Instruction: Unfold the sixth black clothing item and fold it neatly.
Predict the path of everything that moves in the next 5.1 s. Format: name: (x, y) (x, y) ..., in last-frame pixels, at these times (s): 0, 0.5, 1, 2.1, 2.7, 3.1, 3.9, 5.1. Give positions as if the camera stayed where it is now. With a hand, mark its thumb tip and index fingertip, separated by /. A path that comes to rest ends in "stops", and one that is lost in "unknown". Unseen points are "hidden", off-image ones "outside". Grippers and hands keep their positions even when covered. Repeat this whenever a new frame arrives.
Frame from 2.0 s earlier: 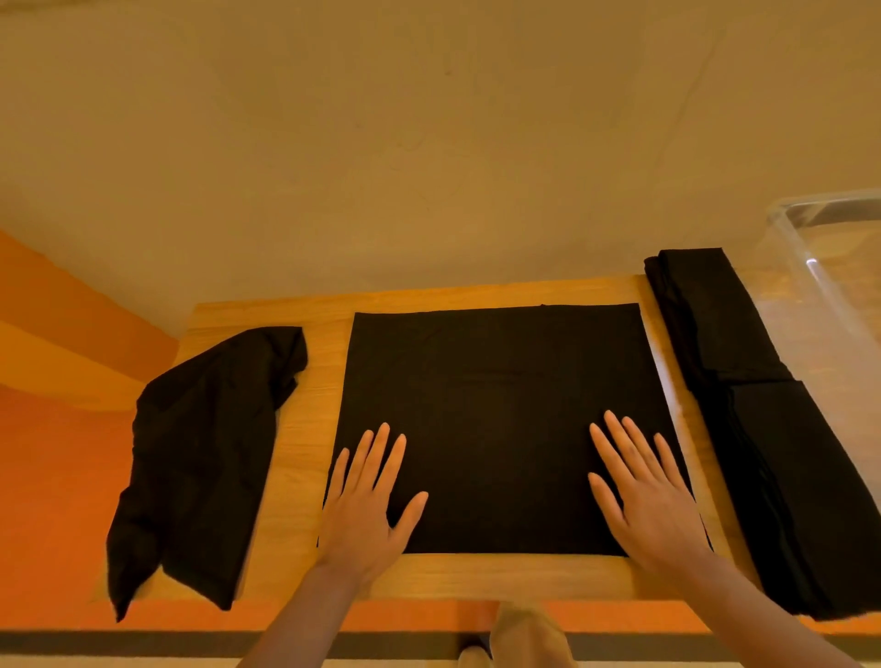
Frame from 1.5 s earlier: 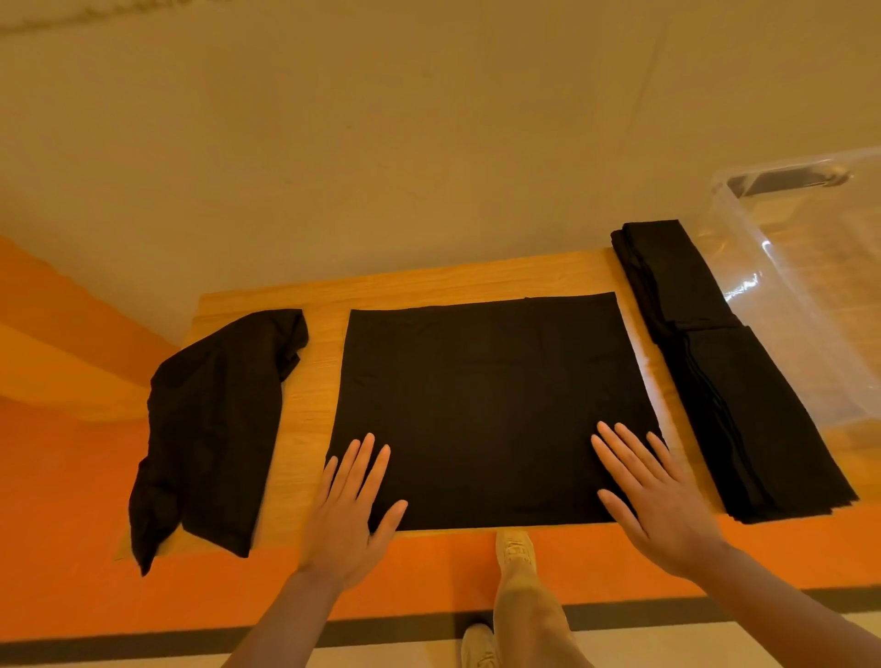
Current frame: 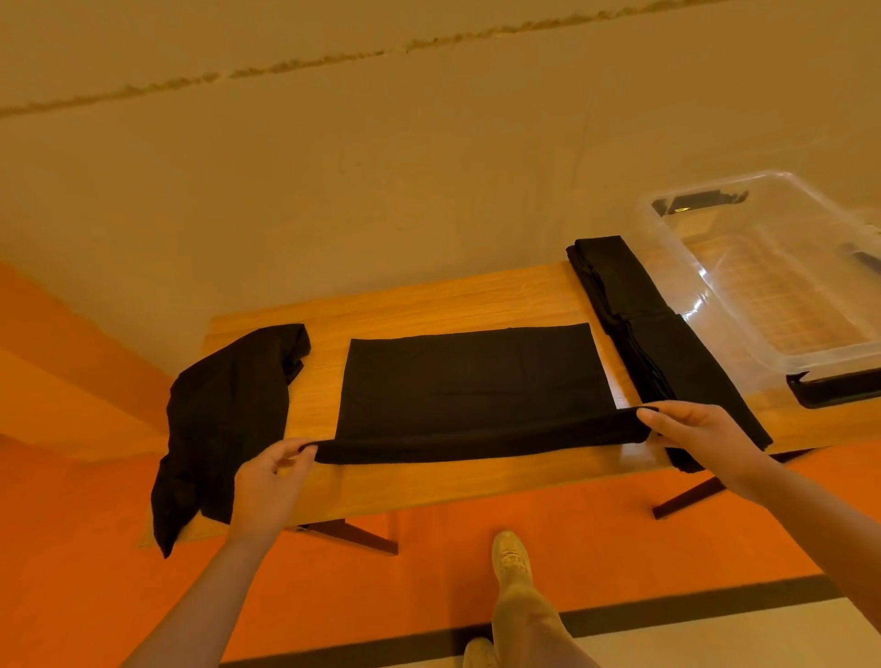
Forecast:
black cloth garment: (474, 394) (484, 366) (480, 336) (476, 307) (475, 306) (481, 313) (484, 325) (460, 235)
left hand: (311, 451)/(314, 440) (331, 342)/(326, 339) (349, 297)/(344, 301) (478, 328)/(476, 311) (484, 333)/(487, 318) (463, 312)/(473, 312) (465, 298)/(457, 293) (339, 149)/(341, 159)
right hand: (643, 417)/(629, 419) (627, 319)/(617, 321) (583, 271)/(584, 277) (487, 324)/(482, 318) (489, 322)/(480, 321) (488, 328)/(486, 324) (481, 337)/(480, 315) (554, 145)/(557, 123)

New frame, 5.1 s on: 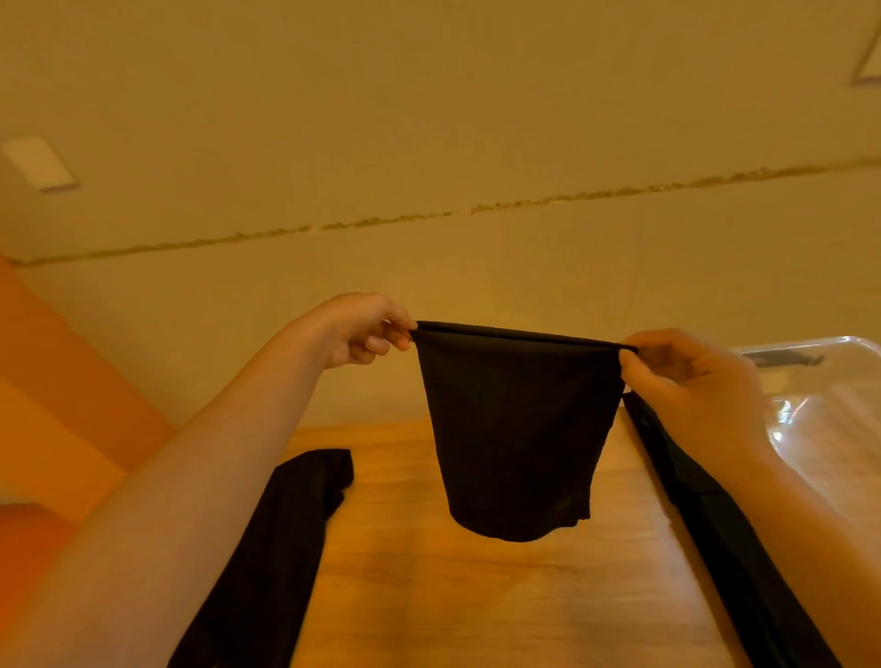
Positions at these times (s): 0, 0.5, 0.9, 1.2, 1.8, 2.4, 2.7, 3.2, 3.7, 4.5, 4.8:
black cloth garment: (519, 427) (494, 396) (506, 398) (499, 399) (490, 365) (489, 515) (493, 544) (495, 537) (507, 575) (515, 560) (515, 560)
left hand: (409, 327)/(409, 336) (390, 327)/(392, 337) (417, 345)/(414, 326) (417, 320)/(415, 316) (414, 358)/(417, 352) (429, 640)/(431, 630) (442, 660)/(438, 652) (486, 594)/(465, 546) (493, 586)/(471, 544) (490, 480)/(468, 448) (476, 483)/(463, 451)
right hand: (619, 356)/(623, 343) (601, 327)/(597, 321) (593, 306)/(589, 298) (580, 298)/(573, 294) (574, 338)/(568, 331) (577, 616)/(569, 604) (573, 650)/(566, 633) (506, 589)/(520, 540) (517, 576)/(532, 530) (514, 480)/(537, 445) (525, 482)/(535, 451)

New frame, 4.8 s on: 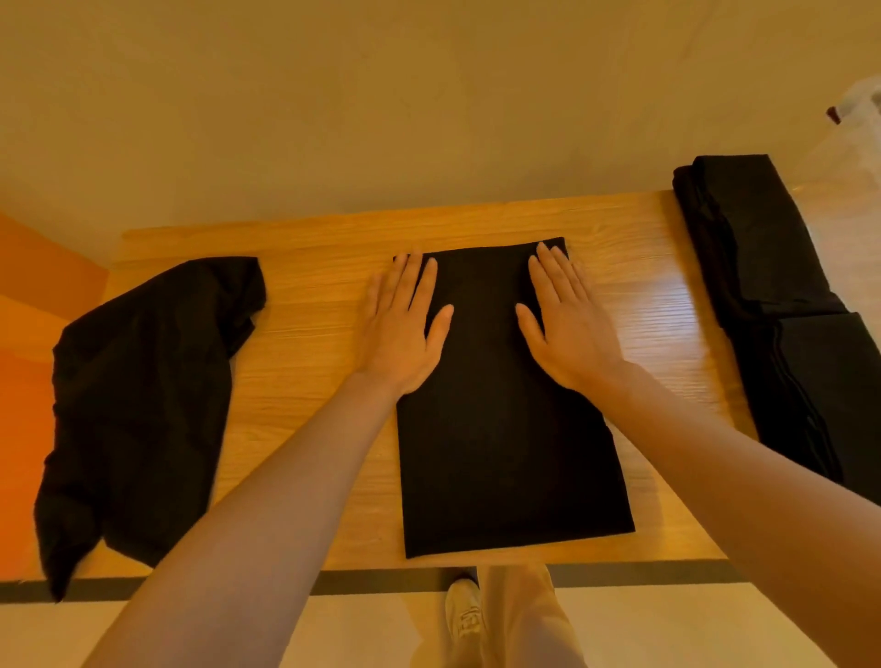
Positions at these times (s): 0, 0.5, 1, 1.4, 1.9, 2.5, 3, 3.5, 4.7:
black cloth garment: (496, 399) (497, 397) (506, 427) (509, 431) (517, 416) (509, 383) (508, 364) (507, 380) (509, 383)
left hand: (447, 304)/(427, 258) (460, 575)/(467, 504) (408, 591)/(427, 568) (420, 586)/(433, 561) (414, 508)/(417, 488) (414, 385)/(418, 390) (506, 435)/(501, 389) (488, 459)/(455, 396) (439, 294)/(443, 284)
right hand: (519, 302)/(535, 257) (542, 542)/(542, 469) (607, 580)/(590, 549) (624, 598)/(603, 561) (646, 511)/(637, 498) (609, 380)/(608, 372) (536, 429)/(529, 380) (538, 445)/(564, 381) (557, 289)/(551, 277)

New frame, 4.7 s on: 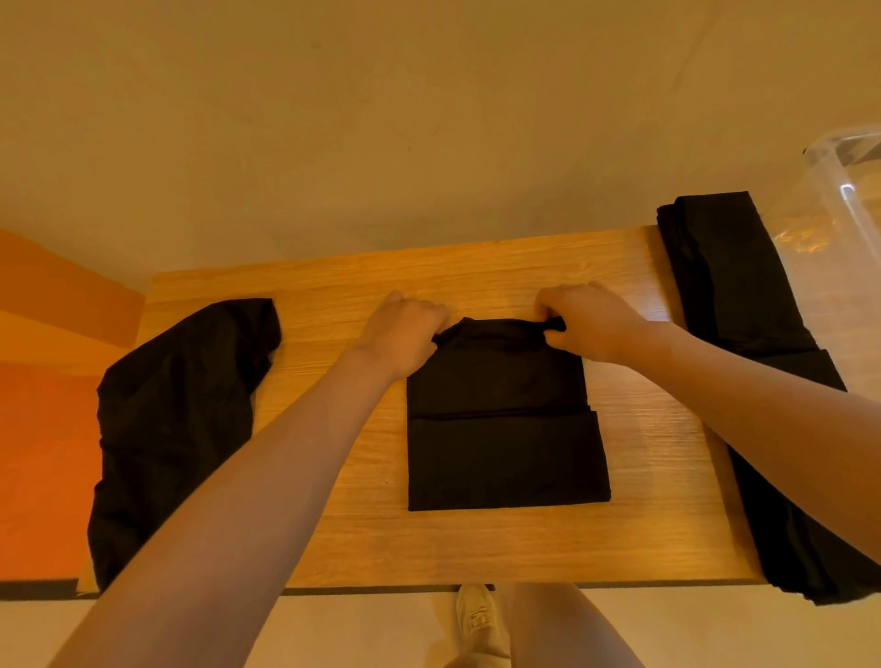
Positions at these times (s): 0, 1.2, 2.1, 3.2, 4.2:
black cloth garment: (502, 413) (502, 457) (497, 465) (515, 533) (715, 298)
left hand: (437, 334)/(440, 324) (409, 516)/(426, 514) (478, 493)/(451, 423) (435, 506)/(431, 488) (714, 205)/(700, 193)
right hand: (545, 327)/(540, 315) (598, 510)/(582, 492) (527, 500)/(533, 429) (590, 535)/(609, 537) (796, 363)/(826, 359)

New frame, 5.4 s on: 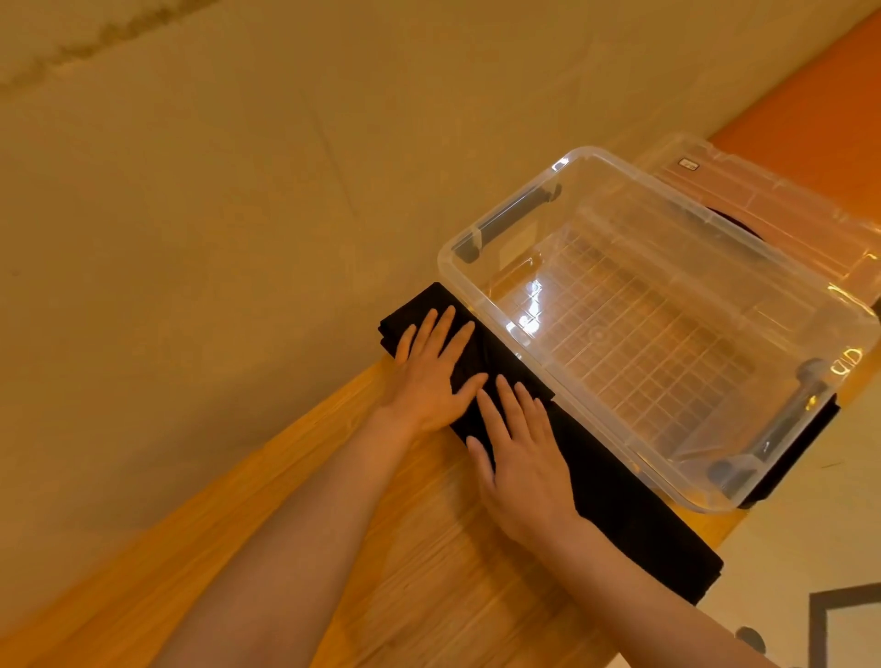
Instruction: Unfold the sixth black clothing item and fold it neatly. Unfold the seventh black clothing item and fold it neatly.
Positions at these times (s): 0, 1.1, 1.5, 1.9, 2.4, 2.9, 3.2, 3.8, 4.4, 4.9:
left hand: (480, 372)/(468, 318) (263, 611)/(240, 556) outside outside outside outside outside outside outside outside
right hand: (472, 432)/(486, 386) (328, 571)/(322, 509) outside outside outside outside outside outside outside outside

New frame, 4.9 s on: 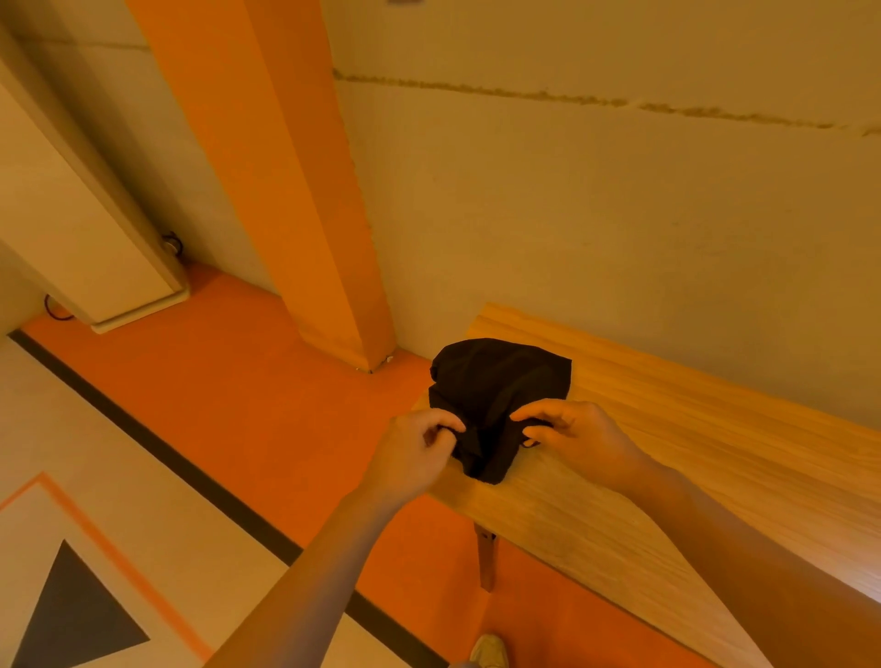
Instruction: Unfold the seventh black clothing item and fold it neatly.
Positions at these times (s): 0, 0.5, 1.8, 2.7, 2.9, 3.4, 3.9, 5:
black cloth garment: (496, 390) (497, 384) (495, 391) (496, 384) (495, 385) (522, 401) (586, 317) (857, 145)
left hand: (446, 427)/(468, 423) (512, 429)/(520, 427) (471, 436)/(491, 415) (481, 426)/(487, 415) (470, 422)/(476, 418) (499, 357)/(514, 360) (692, 142)/(693, 152) outside
right hand: (525, 429)/(509, 415) (520, 425)/(513, 409) (514, 432)/(513, 422) (492, 430)/(480, 419) (495, 429)/(484, 419) (561, 389)/(557, 382) (770, 201)/(754, 191) outside

